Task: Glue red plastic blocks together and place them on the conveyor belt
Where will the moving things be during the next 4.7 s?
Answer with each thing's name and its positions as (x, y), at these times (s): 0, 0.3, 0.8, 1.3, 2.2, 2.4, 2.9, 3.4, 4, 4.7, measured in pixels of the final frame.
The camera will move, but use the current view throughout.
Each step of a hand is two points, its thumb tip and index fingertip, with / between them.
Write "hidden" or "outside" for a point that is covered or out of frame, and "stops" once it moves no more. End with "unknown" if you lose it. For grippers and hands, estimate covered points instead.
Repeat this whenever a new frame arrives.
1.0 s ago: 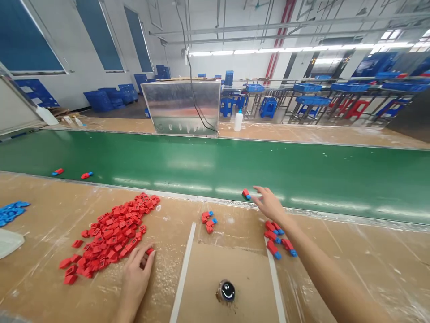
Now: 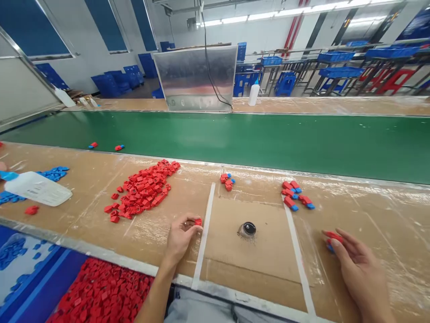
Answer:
red hollow plastic block: (198, 222) (226, 238) (235, 254) (236, 254) (236, 254) (237, 254) (236, 253) (237, 254) (237, 260) (240, 260)
red block with blue tip: (333, 240) (329, 234) (278, 225) (278, 228) (276, 231) (278, 227) (273, 226) (260, 254) (257, 260) (257, 262)
left hand: (202, 225)/(200, 220) (230, 245)/(228, 234) (237, 261)/(237, 250) (238, 261)/(237, 246) (237, 260)/(237, 246) (237, 260)/(236, 247) (236, 259)/(236, 245) (237, 261)/(238, 245) (239, 265)/(242, 254) (242, 266)/(247, 265)
right hand: (331, 237)/(332, 229) (328, 233)/(321, 225) (267, 232)/(262, 221) (264, 234)/(260, 228) (263, 235)/(257, 229) (263, 233)/(258, 227) (259, 235)/(255, 227) (250, 259)/(245, 248) (245, 264)/(240, 264) (252, 268)/(244, 259)

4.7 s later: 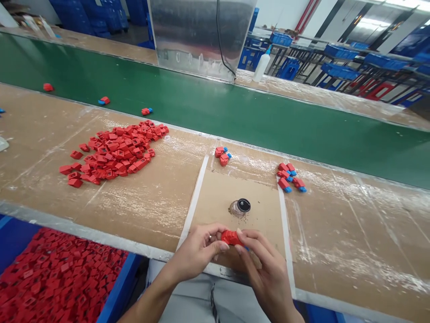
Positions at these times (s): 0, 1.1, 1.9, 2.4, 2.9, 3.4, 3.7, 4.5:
red hollow plastic block: hidden hidden hidden (209, 200) (225, 225) (226, 228) (227, 227) (229, 231)
red block with blue tip: (284, 185) (284, 185) (282, 179) (297, 198) (269, 209) (256, 208) (258, 207) (242, 232)

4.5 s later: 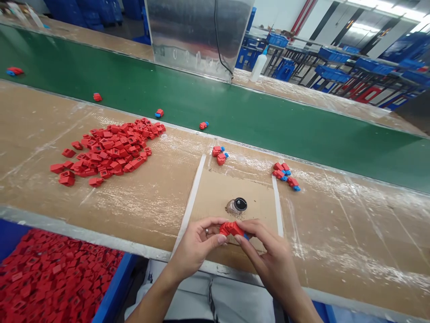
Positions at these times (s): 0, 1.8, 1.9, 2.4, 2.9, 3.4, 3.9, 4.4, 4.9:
red hollow plastic block: hidden (150, 192) (169, 201) (206, 215) (220, 227) (218, 229) (218, 228) (220, 232) (221, 236)
red block with blue tip: (204, 126) (204, 126) (204, 126) (249, 134) (274, 206) (248, 210) (247, 208) (233, 229) (225, 238)
left hand: (228, 237)/(230, 223) (155, 192)/(154, 190) (173, 203)/(173, 200) (209, 222)/(207, 209) (224, 237)/(222, 222) (222, 237)/(221, 222) (222, 237)/(223, 222) (224, 241)/(224, 226) (224, 245)/(228, 232)
right hand: (239, 235)/(235, 228) (274, 155)/(270, 153) (248, 143)/(241, 135) (243, 140)/(245, 140) (264, 212)/(258, 204) (250, 211)/(247, 207) (253, 212)/(250, 206) (247, 232)/(244, 223) (233, 241)/(228, 238)

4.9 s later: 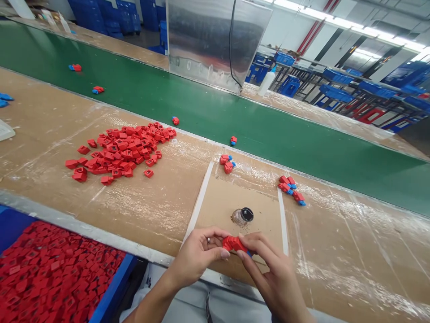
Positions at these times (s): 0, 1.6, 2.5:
red hollow plastic block: (148, 173) (149, 185) (223, 231)
red block with blue tip: (233, 141) (233, 141) (288, 194)
left hand: (232, 253)/(235, 241) (156, 188)/(153, 183) (226, 239)/(227, 226)

